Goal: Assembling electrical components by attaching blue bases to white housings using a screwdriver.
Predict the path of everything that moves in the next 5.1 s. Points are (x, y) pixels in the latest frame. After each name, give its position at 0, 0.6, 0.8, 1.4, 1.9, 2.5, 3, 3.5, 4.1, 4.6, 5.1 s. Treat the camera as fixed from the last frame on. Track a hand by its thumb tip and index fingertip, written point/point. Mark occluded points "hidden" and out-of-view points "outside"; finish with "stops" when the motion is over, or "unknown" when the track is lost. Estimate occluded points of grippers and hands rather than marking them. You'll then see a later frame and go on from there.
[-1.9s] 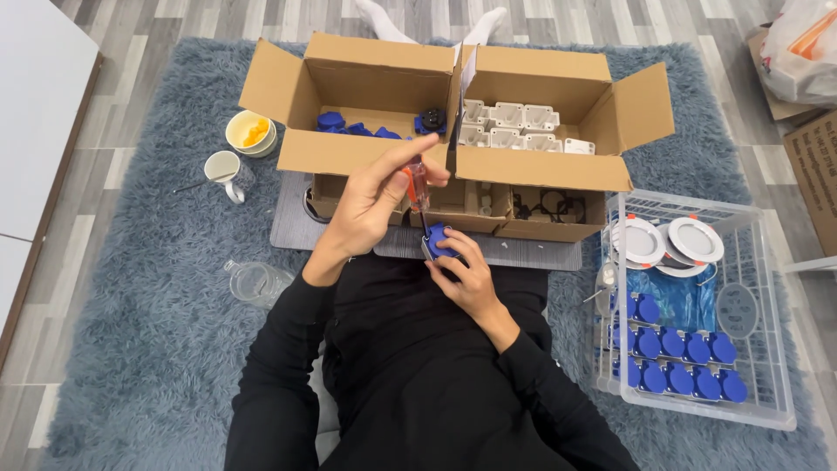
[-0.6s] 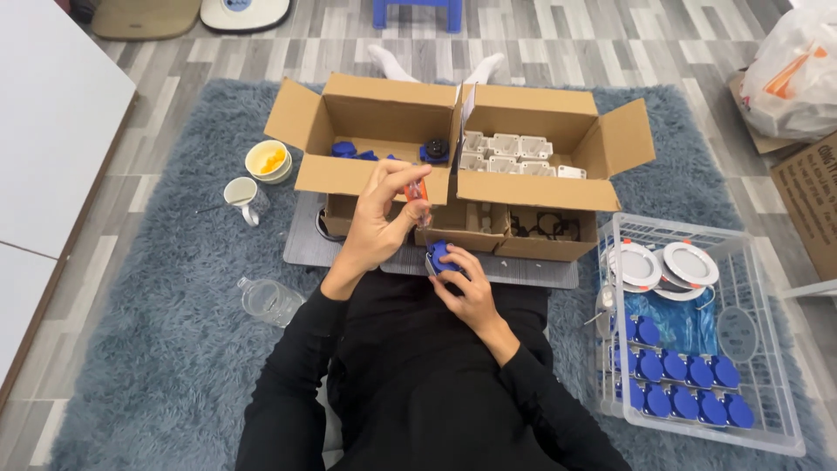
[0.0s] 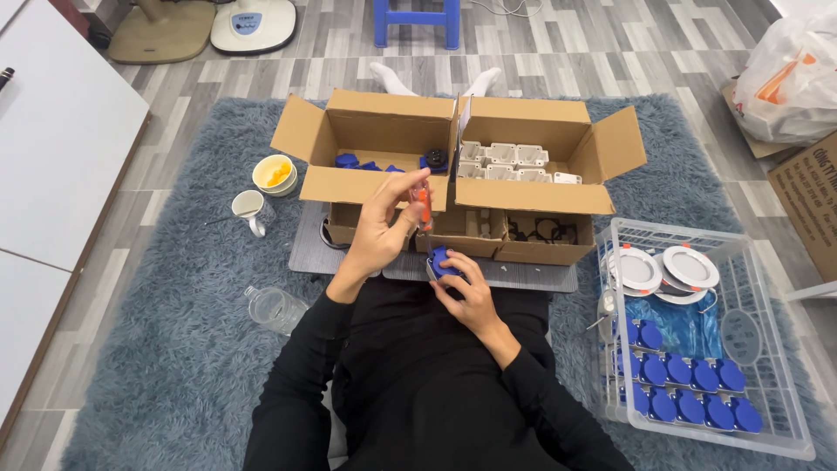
left hand: (422, 205)/(426, 167) (411, 199)/(428, 171) (431, 209)/(427, 166) (428, 202)/(427, 169) (422, 202)/(429, 170) (437, 211)/(429, 175) (426, 207)/(432, 177) (429, 208)/(438, 175) (424, 211)/(430, 178) (431, 209)/(442, 177) (438, 227)/(422, 176)

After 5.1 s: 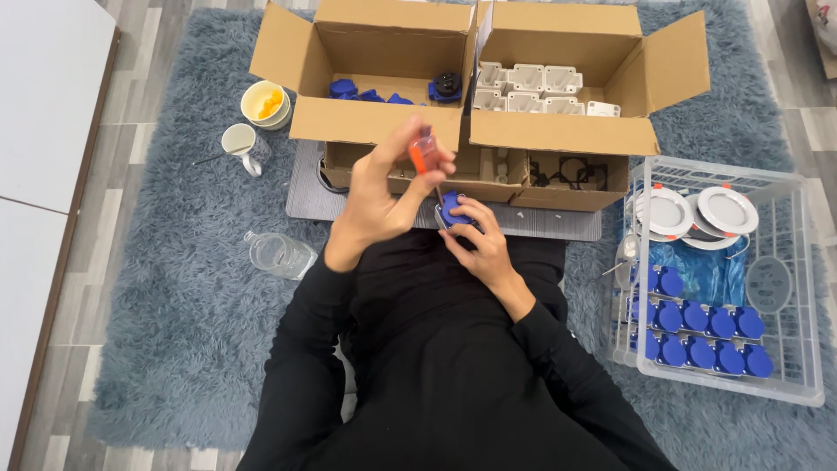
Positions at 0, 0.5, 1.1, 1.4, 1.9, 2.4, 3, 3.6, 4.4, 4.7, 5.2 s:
red-handled screwdriver: (426, 158) (480, 312) (479, 276) hidden hidden hidden hidden hidden hidden hidden hidden
assembled blue and white socket: (452, 211) (454, 216) (475, 231) (463, 251) (454, 260) (454, 268) (457, 260) (454, 250) (457, 248) (464, 251) (461, 261)
left hand: (445, 177)/(424, 116) (471, 324)/(498, 301) (461, 286)/(466, 274) (432, 249)/(451, 257) (446, 274)/(448, 237) (442, 265)/(451, 243) (451, 275)/(449, 229) (454, 284)/(448, 231) (447, 263)/(450, 226) (463, 278)/(460, 234) (463, 292)/(460, 245)
right hand: (441, 228)/(449, 229) (442, 238)/(462, 209) (470, 248)/(487, 202) (458, 274)/(463, 231) (459, 292)/(469, 221) (454, 291)/(456, 247) (455, 284)/(462, 237) (465, 260)/(466, 223) (462, 275)/(470, 223) (467, 257)/(469, 223) (463, 272)/(463, 236)

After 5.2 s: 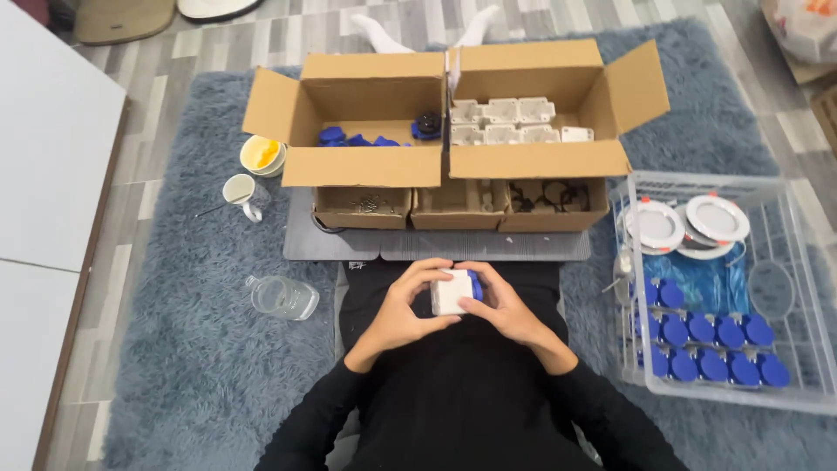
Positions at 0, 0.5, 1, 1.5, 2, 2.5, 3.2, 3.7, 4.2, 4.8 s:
assembled blue and white socket: (456, 292) (458, 293) (453, 292) (467, 296) (739, 242) (718, 268) (679, 289) (686, 308) (671, 299) hidden
blue base with black core: (426, 126) (426, 126) (426, 126) (426, 126) (426, 126) (426, 126) hidden hidden hidden (417, 96)
left hand: (460, 323)/(453, 277) (458, 324)/(452, 285) (433, 294)/(433, 269) (454, 321)/(448, 272) (448, 316)/(452, 295) (465, 315)/(472, 295) (489, 313)/(502, 293) (464, 178)/(470, 142) (398, 98)/(384, 114) (410, 122)/(419, 77)
right hand: (460, 302)/(457, 266) (459, 310)/(460, 268) (451, 315)/(450, 283) (464, 313)/(465, 277) (757, 249)/(774, 221) (714, 266)/(732, 252) (671, 277)/(675, 273) (683, 292)/(686, 288) (665, 289)/(671, 281) (679, 263)/(699, 243)

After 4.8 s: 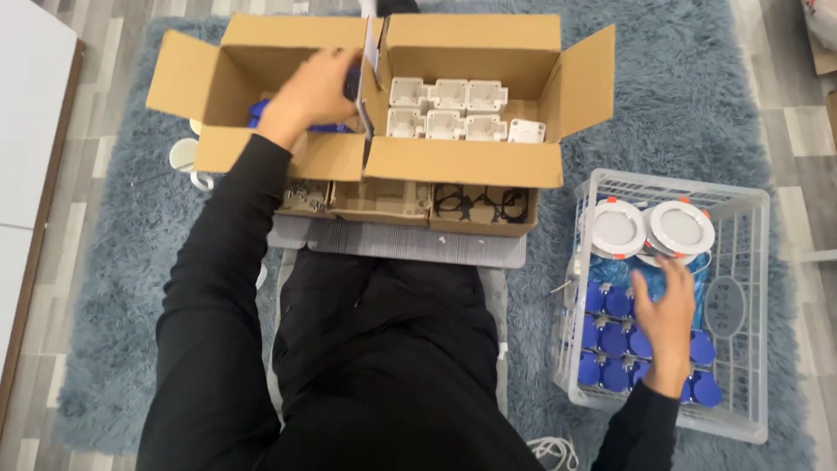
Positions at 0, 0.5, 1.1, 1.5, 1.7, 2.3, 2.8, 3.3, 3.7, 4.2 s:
blue base with black core: (352, 81) (302, 201) (361, 276) (360, 271) (361, 264) (343, 261) (353, 263) (357, 265) stops
black rubber gasket: hidden hidden hidden hidden (466, 220) (428, 244) (364, 258) stops
left hand: (353, 107)/(363, 55) (340, 227)/(337, 171) (380, 305)/(377, 255) (380, 295)/(369, 250) (382, 288)/(368, 245) (356, 276)/(342, 244) (346, 267)/(348, 269) (349, 262)/(351, 264) (353, 266)/(355, 266) (356, 265)/(358, 266)
right hand: (635, 278)/(659, 258) (466, 236)/(460, 233) (449, 204)/(490, 216) (475, 218)/(482, 209) (487, 226)/(482, 213) (441, 249)/(444, 240) (383, 265)/(389, 239) (384, 267)/(379, 264) stops

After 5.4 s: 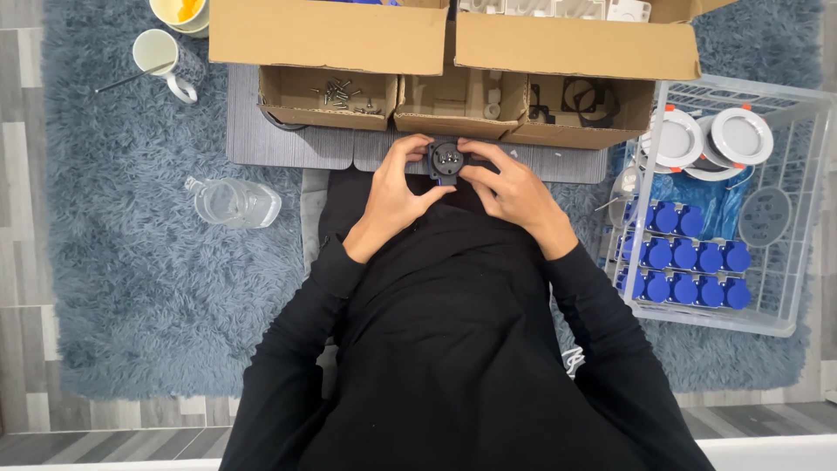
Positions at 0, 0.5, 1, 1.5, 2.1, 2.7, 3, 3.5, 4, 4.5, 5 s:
blue base with black core: (446, 161) (443, 164) (431, 173) (434, 172) (429, 172) (417, 177) (434, 203) (457, 219) (458, 216) (407, 202) (397, 189)
white housing: (629, 10) (629, 10) (623, 5) (615, 4) outside (531, 214) (480, 205) (470, 217) (471, 213) (422, 183) (414, 172)
black rubber gasket: (446, 160) (443, 164) (431, 171) (433, 172) (428, 172) (421, 175) hidden hidden hidden hidden hidden
left hand: (454, 186)/(426, 141) (447, 190)/(423, 142) (442, 196)/(417, 149) (450, 199)/(416, 149) (445, 200)/(412, 147) (428, 204)/(412, 138) (452, 246)/(428, 162) (464, 254)/(466, 199) (466, 260)/(467, 200) (437, 210)/(428, 143) (406, 178)/(408, 139)
right hand: (466, 171)/(458, 170) (571, 81)/(570, 65) outside (619, 15)/outside outside (561, 249)/(522, 171) (465, 248)/(485, 167) (457, 247)/(468, 187) (462, 238)/(473, 185) (442, 239)/(438, 160) (413, 103)/(435, 91)

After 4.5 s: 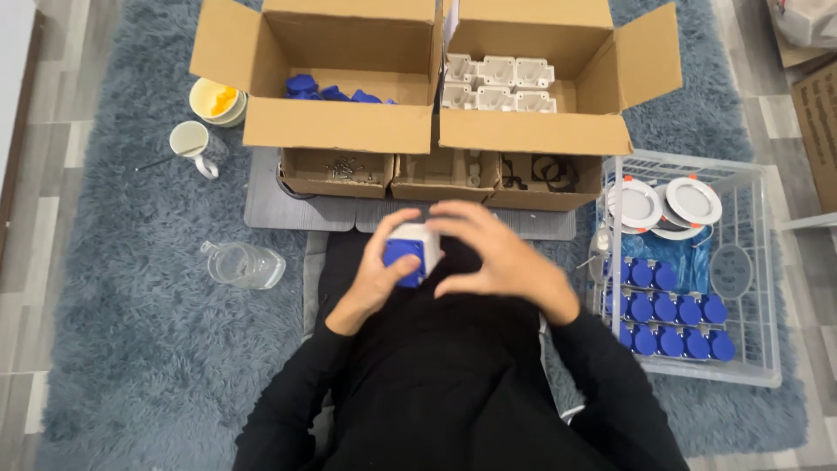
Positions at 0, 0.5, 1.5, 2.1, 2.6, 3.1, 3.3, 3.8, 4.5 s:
blue base with black core: (404, 260) (396, 252) (388, 249) (396, 257) (394, 256) (395, 256) (398, 257) (418, 271) (391, 249)
small white cap: hidden hidden hidden (456, 229) (433, 251) (431, 249) (433, 250) (443, 246) hidden
left hand: (429, 265)/(422, 212) (404, 241)/(405, 211) (388, 239)/(392, 214) (410, 263)/(404, 217) (406, 250)/(406, 223) (405, 246)/(404, 223) (415, 252)/(404, 221) (445, 282)/(406, 231) (401, 240)/(401, 219)
right hand: (434, 290)/(429, 222) (410, 182)/(428, 175) (410, 173)/(423, 176) (457, 240)/(448, 225) (437, 260)/(431, 244) (435, 256)/(430, 246) (438, 255)/(435, 250) (440, 242)/(438, 243) (426, 281)/(416, 270)

